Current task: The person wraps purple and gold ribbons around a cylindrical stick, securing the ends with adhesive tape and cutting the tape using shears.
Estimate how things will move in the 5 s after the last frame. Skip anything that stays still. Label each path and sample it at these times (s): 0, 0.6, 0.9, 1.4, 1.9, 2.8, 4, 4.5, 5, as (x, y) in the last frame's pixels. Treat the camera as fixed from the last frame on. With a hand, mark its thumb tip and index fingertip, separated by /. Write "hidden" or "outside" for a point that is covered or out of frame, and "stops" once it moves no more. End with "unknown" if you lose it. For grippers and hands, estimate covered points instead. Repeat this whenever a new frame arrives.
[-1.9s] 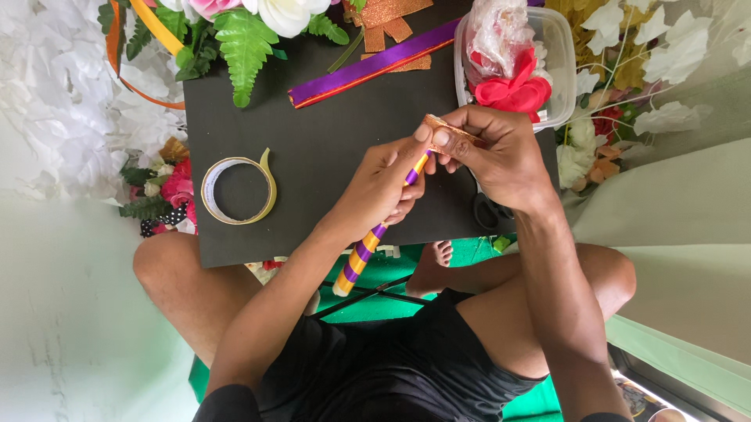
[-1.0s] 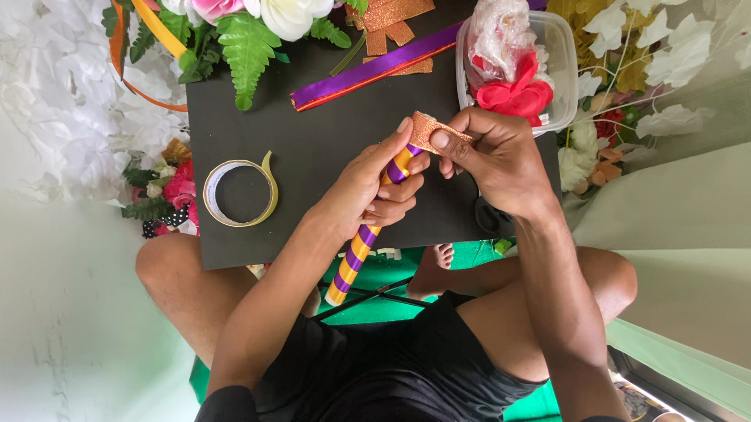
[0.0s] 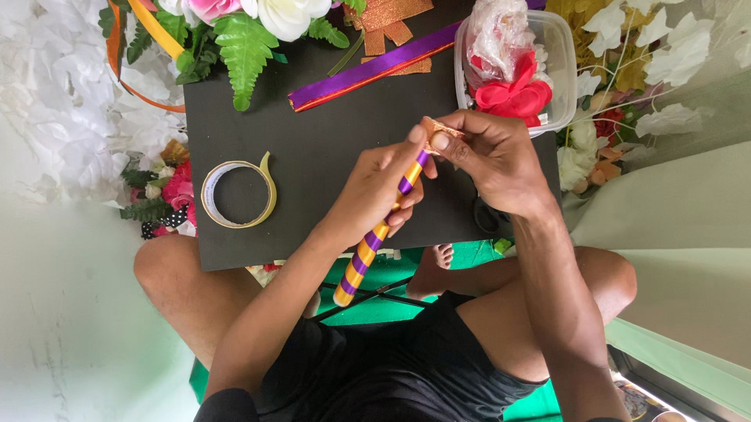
purple and gold striped stick: (387, 215) (380, 210) (378, 212) (379, 217) (383, 217) (376, 215) (380, 217) (375, 227) (375, 224)
copper glitter ribbon strip: (437, 132) (430, 131) (429, 131) (429, 136) (434, 134) (428, 135) (429, 135) (427, 145) (427, 147)
left hand: (417, 126)/(432, 178) (406, 126)/(416, 178) (400, 123)/(411, 175) (405, 123)/(409, 180) (417, 132)/(427, 182) (402, 127)/(413, 178) (406, 124)/(417, 176) (403, 133)/(416, 185) (409, 153)/(436, 175)
right hand: (422, 140)/(414, 141) (434, 137)/(440, 153) (427, 137)/(436, 153) (429, 142)/(430, 140) (426, 142)/(424, 147) (427, 142)/(433, 153) (431, 142)/(437, 151) (429, 149)/(419, 138) (422, 151)/(424, 150)

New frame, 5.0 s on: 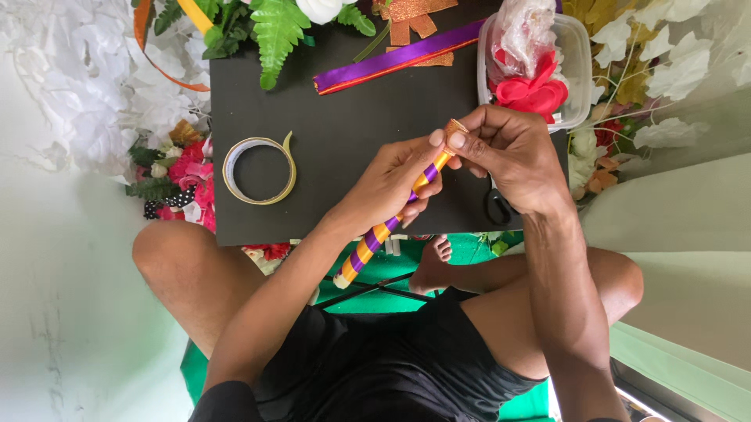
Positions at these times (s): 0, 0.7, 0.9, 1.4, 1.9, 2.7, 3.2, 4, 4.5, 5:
purple and gold striped stick: (398, 205) (368, 229) (352, 230) (343, 236) (365, 228) (374, 223) (377, 223) (383, 219) (382, 221) (379, 227)
copper glitter ribbon strip: (454, 131) (428, 161) (405, 160) (392, 166) (410, 154) (417, 148) (421, 151) stops
small piece of tape: hidden hidden hidden (400, 239) (434, 208) (431, 158) (428, 159) (430, 157) (425, 158) (420, 159)
left hand: (439, 135)/(460, 160) (420, 173)/(423, 193) (398, 166)/(405, 190) (385, 176)/(392, 195) (406, 161)/(412, 176) (411, 158)/(419, 169) (416, 160)/(422, 170) (419, 161)/(425, 167) (417, 158)/(420, 173) (413, 156)/(417, 177)
right hand: (449, 136)/(449, 136) (426, 157)/(432, 167) (426, 195)/(425, 207) (406, 233)/(406, 250) (443, 212)/(440, 215) (445, 162)/(440, 169) (439, 164)/(438, 170) (431, 156)/(434, 165) (428, 158)/(430, 167) (431, 168)/(426, 163)

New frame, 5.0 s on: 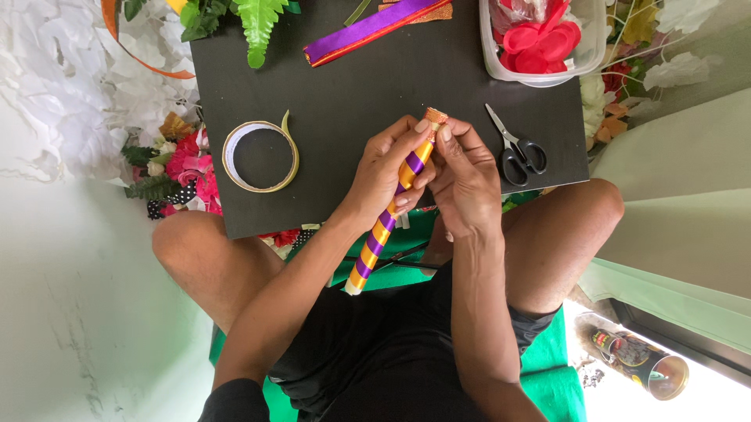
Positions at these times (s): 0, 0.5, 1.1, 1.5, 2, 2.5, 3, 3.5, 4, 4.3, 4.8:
purple and gold striped stick: (394, 202) (357, 159) (420, 232) (393, 227) (311, 163) (311, 168) (326, 166) (335, 163) (343, 176) (348, 168) (355, 177)
copper glitter ribbon strip: (434, 118) (309, 76) (309, 278) (329, 310) (293, 271) (287, 271) (299, 266) (318, 262) (306, 271) (312, 261) (308, 260)
copper glitter ribbon strip: hidden hidden hidden hidden hidden hidden hidden hidden (411, 95) (421, 88) (419, 116)
small piece of tape: (432, 125) (311, 77) (309, 277) (330, 308) (293, 270) (287, 270) (299, 265) (318, 261) hidden hidden hidden
left hand: (425, 122)/(430, 144) (305, 89)/(340, 95) (409, 133)/(447, 188) (429, 159)/(447, 192) (308, 78)/(354, 94) (311, 76)/(357, 98) (329, 72)/(373, 101) (336, 71)/(376, 96) (354, 78)/(390, 118) (360, 72)/(390, 103) (381, 97)/(402, 127)
right hand: (443, 133)/(436, 129) (401, 249)/(399, 216) (529, 182)/(509, 181) (489, 159)/(458, 153) (423, 52)/(427, 44) outside outside outside/(398, 8) (401, 97)/(409, 68) (416, 94)/(417, 78) (409, 101)/(416, 110)

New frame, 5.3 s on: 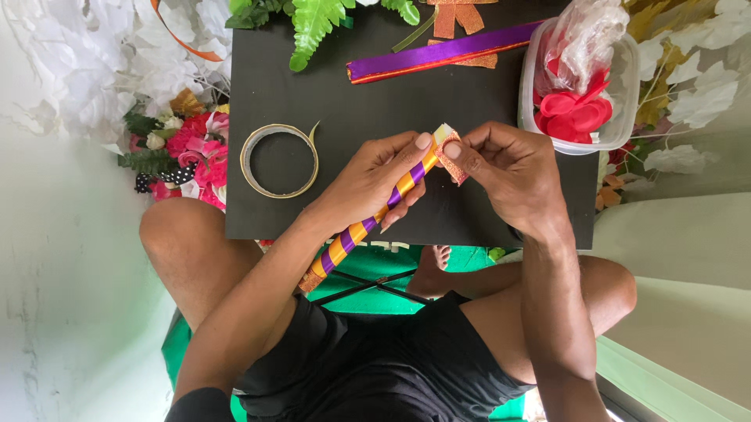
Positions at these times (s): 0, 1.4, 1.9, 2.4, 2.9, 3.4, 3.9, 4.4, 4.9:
purple and gold striped stick: (377, 209) (352, 201) (343, 199) (340, 205) stops
copper glitter ribbon strip: (310, 281) hidden (247, 246) (242, 253) (234, 247) (238, 239) stops
copper glitter ribbon strip: (453, 161) (445, 188) (433, 166) (431, 181) (435, 195) (431, 201) stops
small piece of tape: hidden hidden hidden (398, 244) (449, 236) (433, 188) stops
left hand: (427, 138)/(437, 174) (428, 177)/(428, 185) (418, 172)/(413, 177) (422, 176)/(391, 192) (426, 197)/(408, 210) (430, 196)/(398, 212) (428, 194)/(402, 209) (429, 195)/(399, 210) (426, 192)/(392, 208)
right hand: (445, 147)/(452, 158) (439, 177)/(436, 149) (447, 217)/(454, 210) (404, 245)/(404, 248) (453, 233)/(459, 236) (435, 194)/(433, 183) (435, 197)/(431, 182) (436, 197)/(434, 182) (432, 191)/(430, 181)

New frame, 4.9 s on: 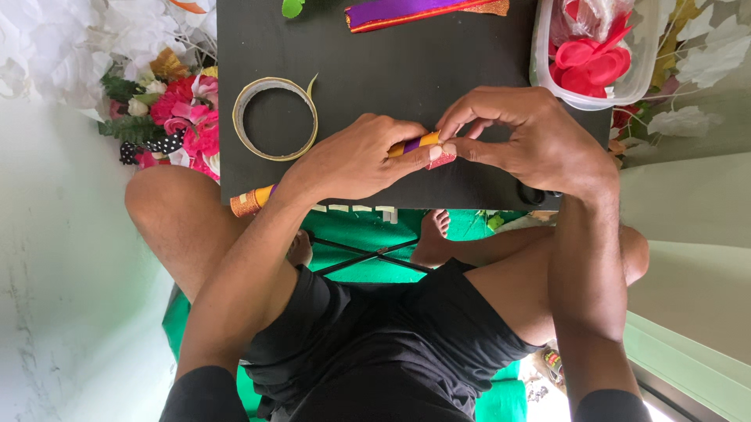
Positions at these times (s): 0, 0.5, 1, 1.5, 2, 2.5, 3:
purple and gold striped stick: (344, 172) (349, 170) (370, 159) (384, 172) (396, 176) (399, 180) (405, 183)
copper glitter ribbon strip: (243, 204) (248, 205) (280, 226) (318, 251) (332, 258) (337, 259) (343, 265)
copper glitter ribbon strip: (441, 158) (446, 158) (455, 126) (466, 110) (468, 110) (467, 113) (472, 111)
small piece of tape: (447, 141) (449, 138) (446, 100) (453, 87) (458, 94) hidden hidden
left hand: (437, 151)/(400, 170) (441, 149)/(402, 171) (442, 111)/(422, 145) (448, 91)/(450, 136) (456, 84)/(440, 154) (454, 89)/(441, 157) (459, 90)/(457, 162)
right hand: (445, 149)/(442, 139) (451, 150)/(438, 132) (451, 134)/(450, 123) (461, 110)/(471, 125) (467, 112)/(477, 129) (469, 120)/(479, 130) (473, 117)/(457, 111)

